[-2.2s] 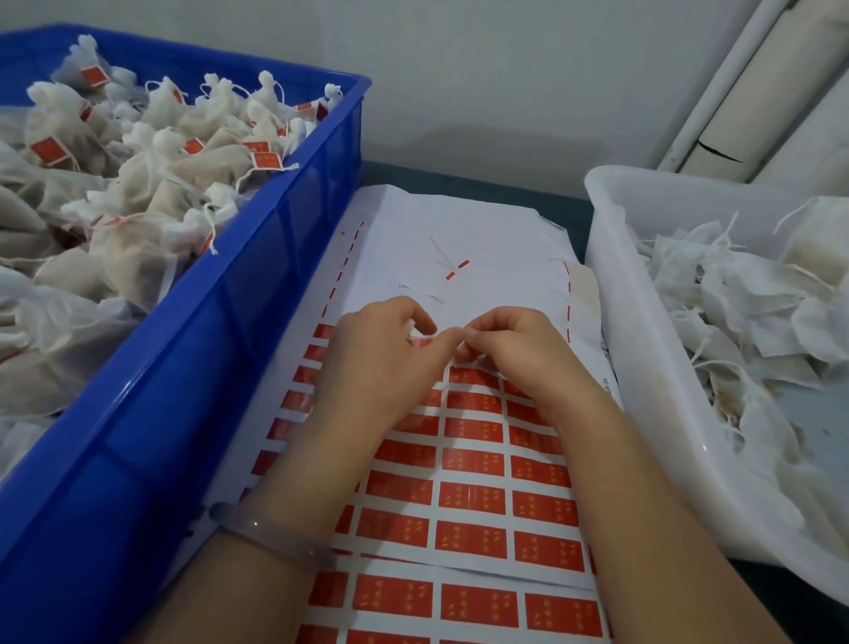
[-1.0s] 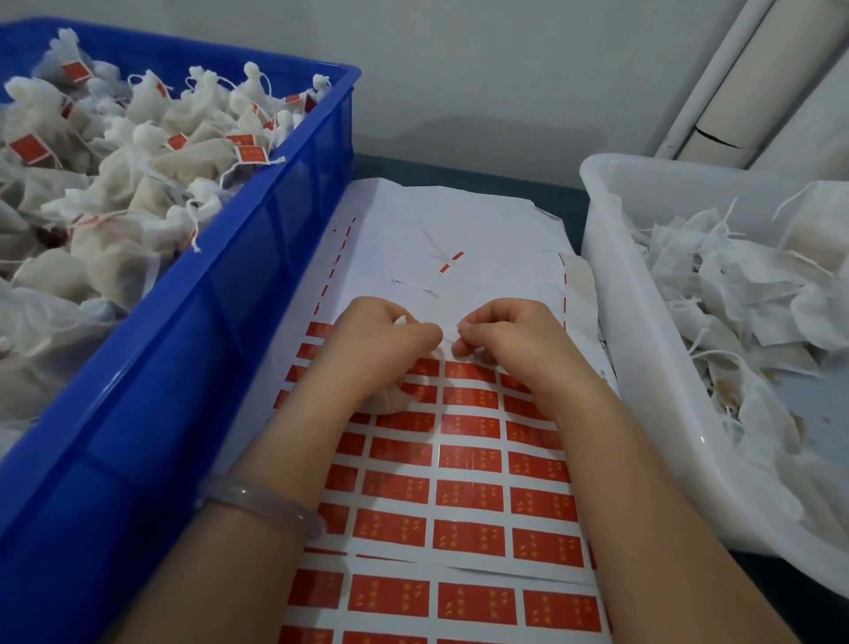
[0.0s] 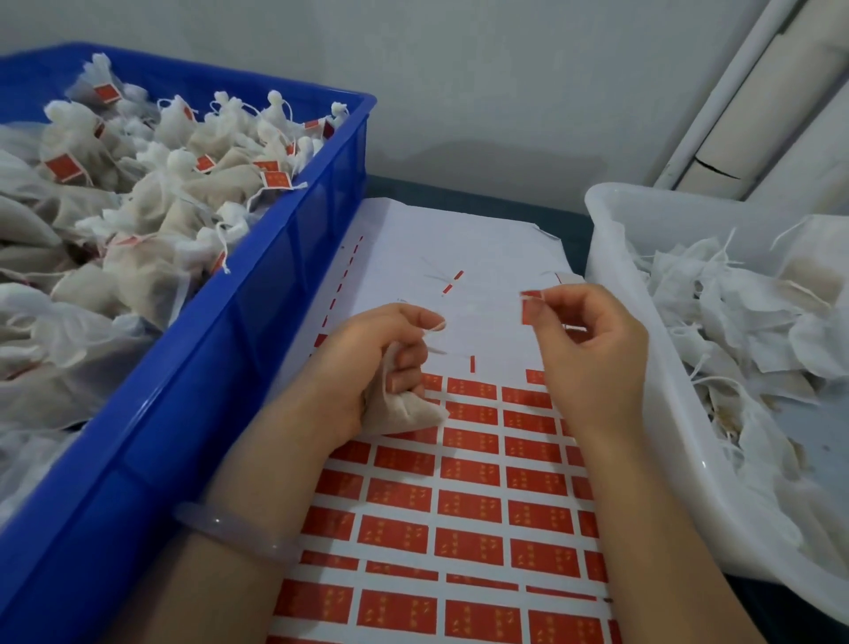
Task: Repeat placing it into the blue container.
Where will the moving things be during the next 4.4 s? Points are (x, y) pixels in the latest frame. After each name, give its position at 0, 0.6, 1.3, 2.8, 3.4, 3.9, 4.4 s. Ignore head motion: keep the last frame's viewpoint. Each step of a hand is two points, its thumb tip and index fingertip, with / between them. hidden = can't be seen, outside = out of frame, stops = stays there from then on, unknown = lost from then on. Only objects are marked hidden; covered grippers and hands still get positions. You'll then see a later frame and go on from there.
white drawstring tea bag: (398, 406) (423, 396) (444, 418) (452, 419) stops
red sticker label: (532, 307) (499, 316) (510, 319) (470, 324) (482, 325) stops
left hand: (425, 335)/(444, 328) (442, 316)/(466, 323) (467, 345)/(491, 303) (470, 327)/(453, 301) (473, 330)/(476, 304) stops
right hand: (530, 288)/(533, 297) (518, 308)/(527, 306) (525, 318)/(510, 318) (491, 332)/(489, 308) (500, 326)/(479, 312) (499, 327)/(520, 303) (508, 319)/(499, 304)

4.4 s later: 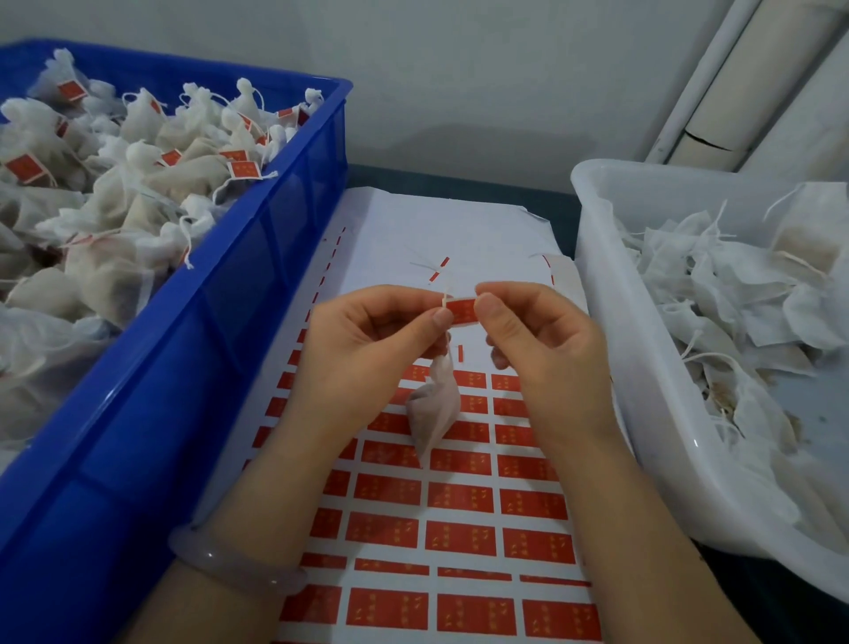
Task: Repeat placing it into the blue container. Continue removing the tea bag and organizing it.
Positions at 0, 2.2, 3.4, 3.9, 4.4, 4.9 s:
white drawstring tea bag: (432, 409) (218, 163) stops
red sticker label: (462, 311) (217, 181) stops
white drawstring tea bag: hidden hidden (696, 296) (686, 338) (702, 325) (716, 225)
left hand: (448, 311)/(454, 292) (411, 299)/(421, 315) (450, 355)/(457, 363) (451, 355)/(456, 362) (449, 356)/(457, 362) (449, 343)/(454, 345)
right hand: (488, 303)/(480, 288) (443, 149)/(439, 132) (741, 264)/(736, 261) (665, 348)/(639, 313) (696, 291)/(691, 274) (761, 162)/(751, 99)

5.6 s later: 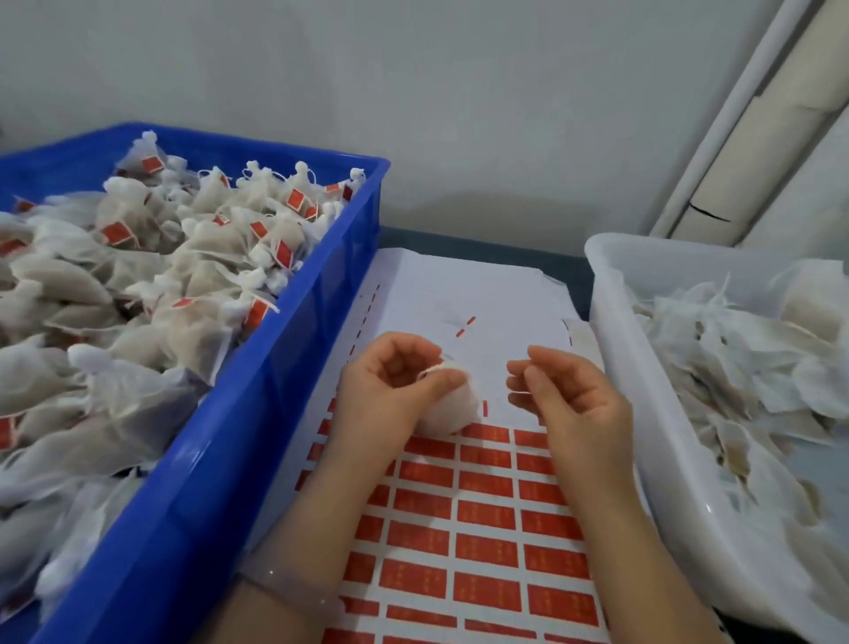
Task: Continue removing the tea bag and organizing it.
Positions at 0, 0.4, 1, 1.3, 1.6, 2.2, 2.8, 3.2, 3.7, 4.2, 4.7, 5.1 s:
white drawstring tea bag: (447, 402) (468, 422) (480, 422) (481, 423) (479, 426) (490, 434) (493, 459) (481, 457) (476, 438) (738, 325) hidden hidden
left hand: (458, 370)/(441, 356) (452, 355)/(458, 353) (489, 396)/(484, 373) (484, 396)/(482, 378) (484, 395)/(483, 374) (504, 427)/(502, 392) (531, 451)/(524, 419) (527, 440)/(521, 394) (493, 395)/(486, 380) (449, 367)/(470, 372) (528, 493)/(531, 439) (526, 479)/(534, 446)
right hand: (531, 357)/(525, 348) (487, 390)/(486, 388) (518, 377)/(504, 383) (514, 376)/(506, 372) (506, 384)/(504, 377) (535, 372)/(504, 370) (521, 372)/(499, 394) (587, 354)/(575, 356) (487, 388)/(477, 374) (745, 251)/(760, 251) (655, 378)/(676, 368) (677, 354)/(687, 359)

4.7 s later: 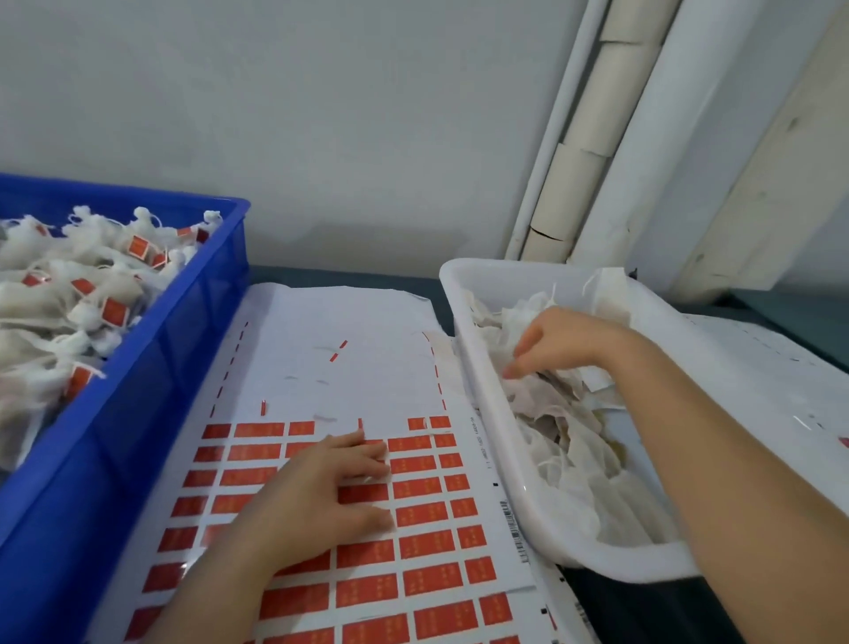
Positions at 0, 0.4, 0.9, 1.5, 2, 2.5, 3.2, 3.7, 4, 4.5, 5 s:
white drawstring tea bag: (501, 348) (497, 346) (465, 272) (300, 435) (311, 464) (312, 476) (334, 445) (330, 452) (348, 466) (347, 455) (336, 463)
left hand: (400, 507)/(402, 455) (398, 494)/(404, 461) (336, 394)/(345, 377) (326, 400)/(307, 415) (347, 417)/(348, 405) (337, 415)/(337, 430) (350, 422)/(335, 430) (340, 433)/(327, 431) (343, 438)/(323, 426) (328, 421)/(345, 415) (320, 426)/(342, 431)
right hand: (498, 380)/(517, 369) (517, 356)/(522, 360) (484, 238)/(481, 261) (340, 395)/(340, 377) (356, 402)/(342, 400) (392, 380)/(365, 386) (390, 390)/(359, 405) (326, 429)/(314, 435) (337, 429)/(320, 439) (332, 426)/(323, 422) (344, 418)/(332, 420)

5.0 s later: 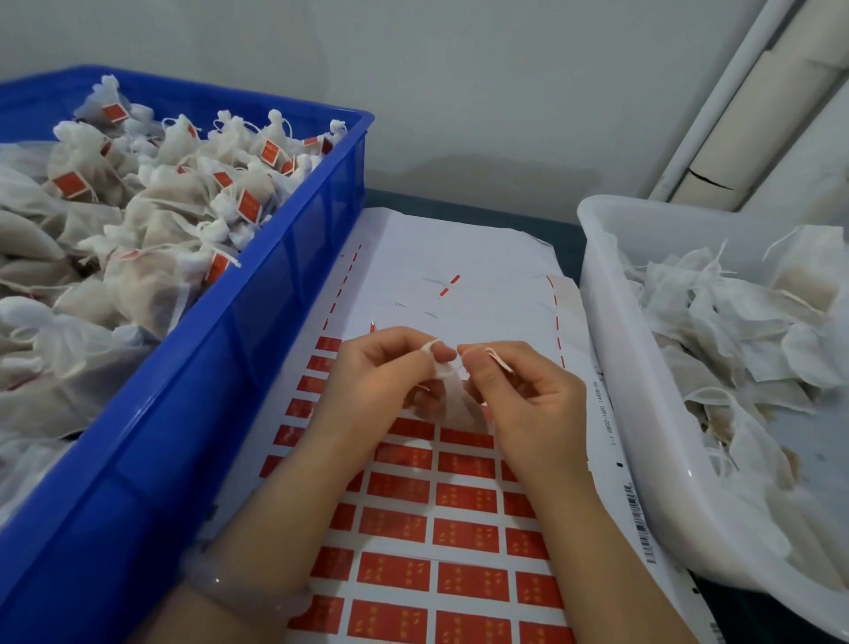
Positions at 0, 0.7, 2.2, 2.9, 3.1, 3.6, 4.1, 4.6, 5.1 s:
white drawstring tea bag: (454, 396) (457, 406) (462, 393) (455, 412) (458, 409) (455, 416) (453, 422) (449, 420) (448, 414)
left hand: (433, 355)/(460, 363) (454, 353)/(463, 369) (453, 353)/(464, 356) (442, 352)/(466, 368) (443, 354)/(459, 366) (449, 424)/(463, 384) (438, 432)/(450, 388) (468, 455)/(467, 419) (478, 426)/(468, 400)
right hand: (469, 349)/(455, 349) (466, 356)/(438, 347) (464, 356)/(462, 362) (453, 363)/(448, 356) (464, 360)/(462, 359) (451, 361)/(454, 365) (445, 369)/(449, 375) (447, 372)/(455, 379) (451, 370)/(456, 379)

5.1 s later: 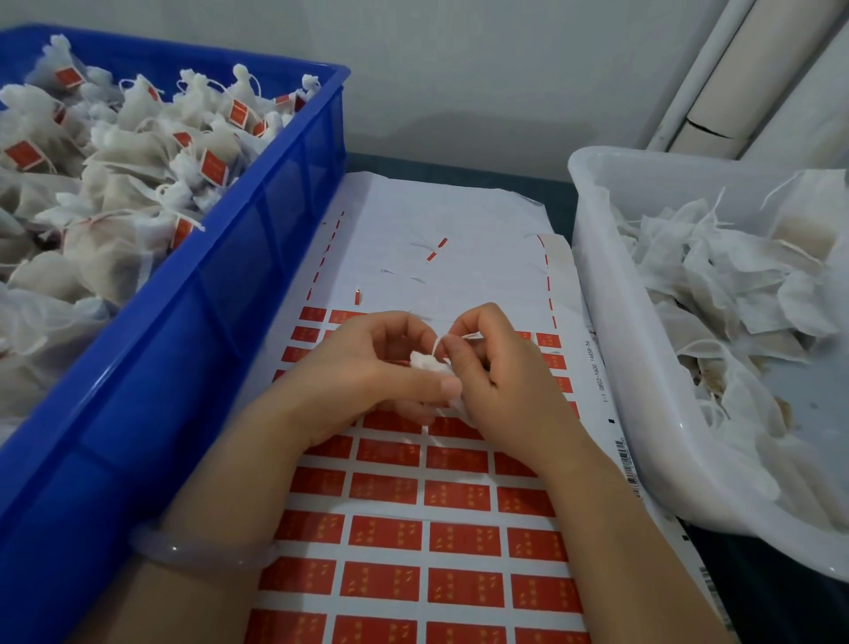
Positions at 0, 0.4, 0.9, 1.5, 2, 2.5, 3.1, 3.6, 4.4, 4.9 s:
white drawstring tea bag: (435, 377) (452, 387) (413, 416) (411, 454) (413, 454) (417, 455) (420, 455) (422, 456) (422, 456) (405, 403)
left hand: (465, 388)/(455, 363) (447, 344)/(453, 352) (439, 353)/(453, 386) (455, 405)/(446, 434) (454, 394)/(445, 420) (455, 396)/(446, 423) (456, 397)/(449, 423) (457, 393)/(449, 421) (457, 393)/(455, 420) (420, 336)/(420, 355)
right hand: (436, 333)/(442, 342) (461, 315)/(462, 327) (480, 301)/(472, 316) (449, 215)/(432, 237) (433, 212)/(414, 243) (401, 290)/(414, 264) (401, 296)/(404, 275) (418, 290)/(404, 281) (375, 305)/(376, 291) (389, 294)/(390, 280)

